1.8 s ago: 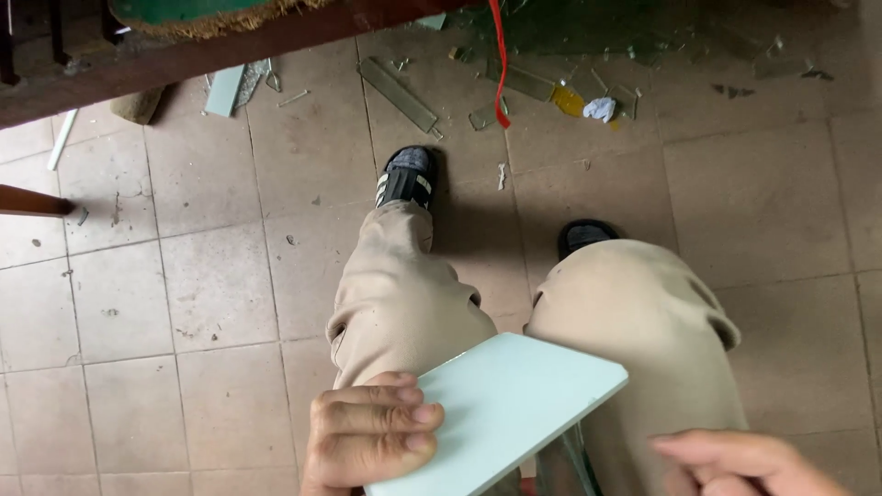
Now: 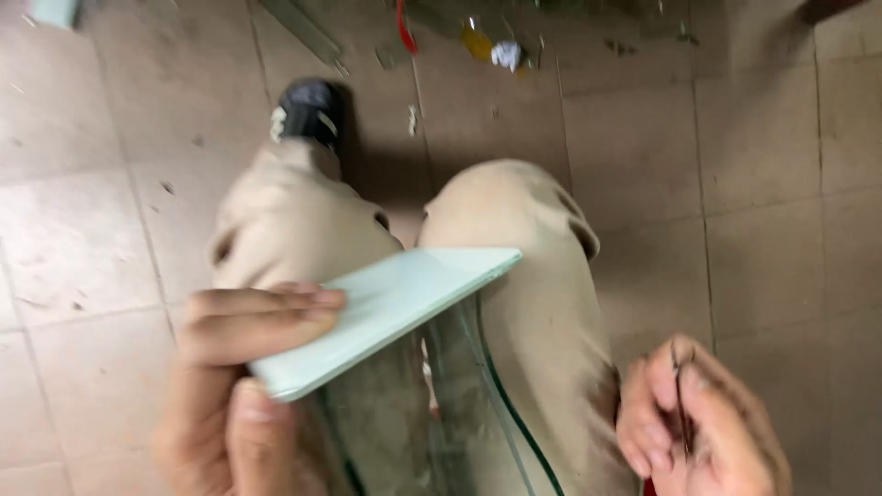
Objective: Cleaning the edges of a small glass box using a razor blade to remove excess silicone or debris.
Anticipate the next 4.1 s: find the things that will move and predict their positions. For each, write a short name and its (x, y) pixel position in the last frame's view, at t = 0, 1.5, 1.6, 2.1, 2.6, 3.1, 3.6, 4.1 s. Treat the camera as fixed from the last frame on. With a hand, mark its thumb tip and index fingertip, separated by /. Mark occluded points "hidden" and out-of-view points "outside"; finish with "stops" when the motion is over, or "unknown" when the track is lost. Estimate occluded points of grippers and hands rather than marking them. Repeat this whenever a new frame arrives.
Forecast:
small glass box with white base: (420, 400) outside outside outside outside outside outside outside
metal razor blade: (682, 406) hidden outside outside outside outside outside hidden
left hand: (249, 398)/(323, 319) outside outside outside/(406, 378) outside/(406, 386) outside/(396, 376) outside outside

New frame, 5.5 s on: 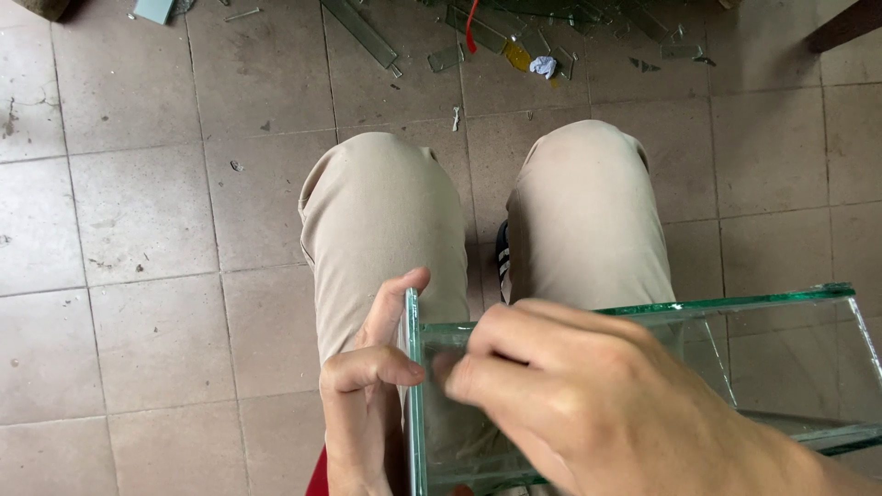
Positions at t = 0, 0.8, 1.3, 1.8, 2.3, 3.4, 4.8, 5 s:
small glass box with white base: (627, 389) (646, 398) (638, 388) (636, 381) (638, 386) (637, 391) stops
left hand: (411, 366)/(400, 395) (445, 433)/(406, 378) (459, 441)/(412, 372) (418, 356)/(410, 375) (404, 354)/(406, 384) (414, 360)/(404, 398) (427, 368)/(409, 383) (425, 367)/(409, 391)
right hand: (479, 376)/(472, 394) (485, 394)/(483, 419) (481, 374)/(483, 404) (497, 376)/(494, 407) (481, 401)/(484, 418) (473, 394)/(465, 388) (473, 380)/(493, 407) (483, 367)/(509, 403)

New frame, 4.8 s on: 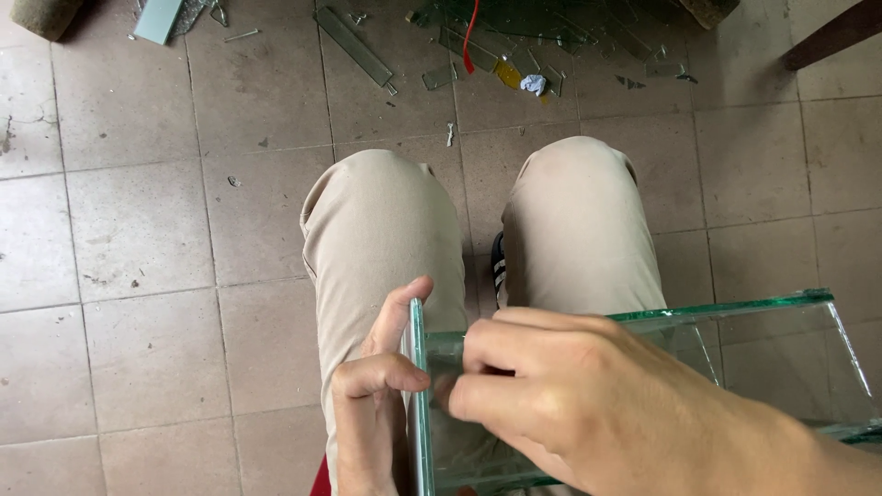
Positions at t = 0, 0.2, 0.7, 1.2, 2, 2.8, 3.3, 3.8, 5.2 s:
small glass box with white base: (631, 394) (631, 394) (630, 392) (630, 396) (631, 390) (628, 394) (627, 393) (628, 386) (623, 456)
metal razor blade: hidden hidden hidden hidden hidden hidden hidden (516, 352) outside
left hand: (423, 377)/(406, 392) (421, 377)/(406, 400) (427, 387)/(405, 391) (422, 406)/(408, 395) (420, 375)/(404, 389) (422, 374)/(404, 390) (417, 376)/(393, 382) (387, 358)/(387, 381) outside/(381, 414)
right hand: (468, 387)/(487, 412) (477, 374)/(502, 408) (479, 369)/(493, 400) (479, 388)/(501, 423) (474, 396)/(495, 418) (501, 405)/(501, 439) (488, 424)/(508, 439) (492, 355)/(471, 334) (525, 457)/(527, 483)

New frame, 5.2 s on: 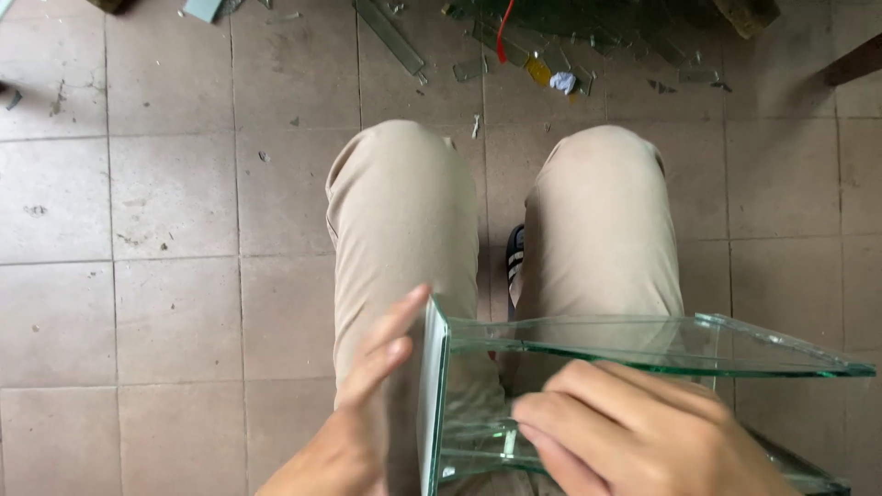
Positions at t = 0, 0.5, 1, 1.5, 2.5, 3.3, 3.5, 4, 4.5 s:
small glass box with white base: (637, 400) (648, 368) (656, 343) (654, 325) (657, 325) (665, 332) stops
metal razor blade: (510, 438) (493, 359) hidden hidden hidden hidden hidden hidden hidden
left hand: (392, 476)/(405, 348) (508, 443)/(435, 266) (517, 409)/(443, 250) (512, 393)/(448, 248) stops
right hand: (539, 403)/(539, 427) (508, 362)/(512, 356) (499, 349)/(523, 348) (506, 345)/(509, 344) (496, 353)/(523, 360) (509, 354)/(523, 362) (505, 368)/(526, 368) (508, 356)/(523, 360) (507, 346)/(521, 355)

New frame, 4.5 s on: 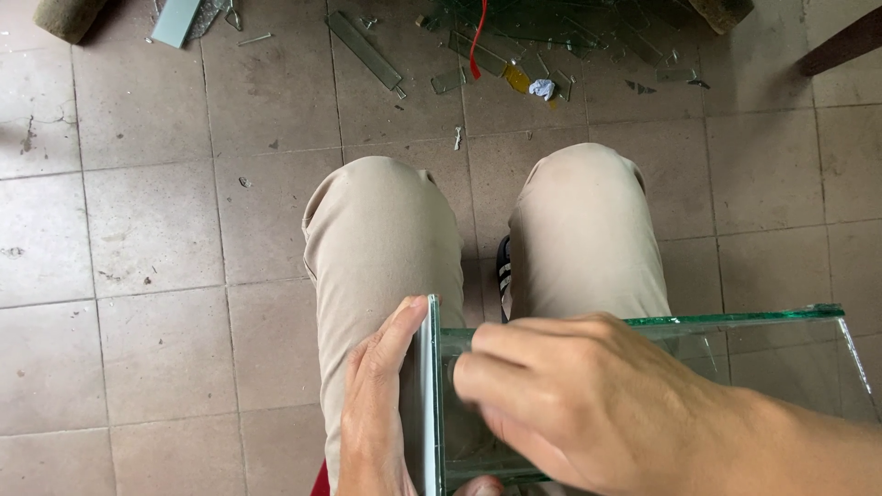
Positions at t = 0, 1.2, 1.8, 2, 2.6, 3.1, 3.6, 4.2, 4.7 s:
left hand: (484, 471)/(425, 302) (490, 464)/(421, 302) (492, 467)/(424, 303) (490, 462)/(424, 304) (492, 475)/(425, 303) (493, 468)/(425, 304) (491, 490)/(422, 305) (498, 494)/(424, 304) (475, 473)/(422, 303)
right hand: (487, 400)/(501, 413) (481, 422)/(502, 428) (486, 427)/(515, 435) (489, 426)/(515, 433) (488, 428)/(506, 435) (485, 426)/(509, 434) (503, 430)/(547, 443) (518, 412)/(553, 433) (487, 410)/(527, 434)

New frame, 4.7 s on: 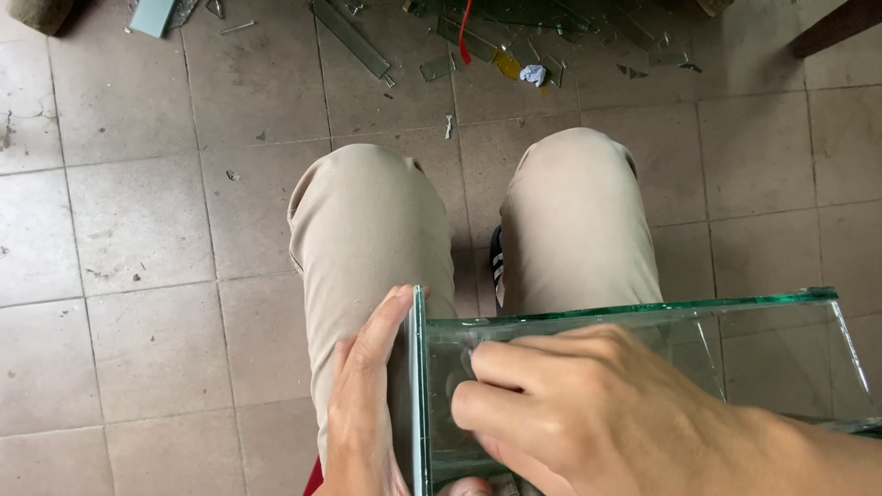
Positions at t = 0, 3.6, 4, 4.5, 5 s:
small glass box with white base: (631, 389) (606, 359) (623, 387) (623, 389) (631, 385)
left hand: (459, 461)/(407, 291) (446, 421)/(412, 288) (425, 482)/(405, 302) (421, 431)/(409, 303) (417, 393)/(418, 305)

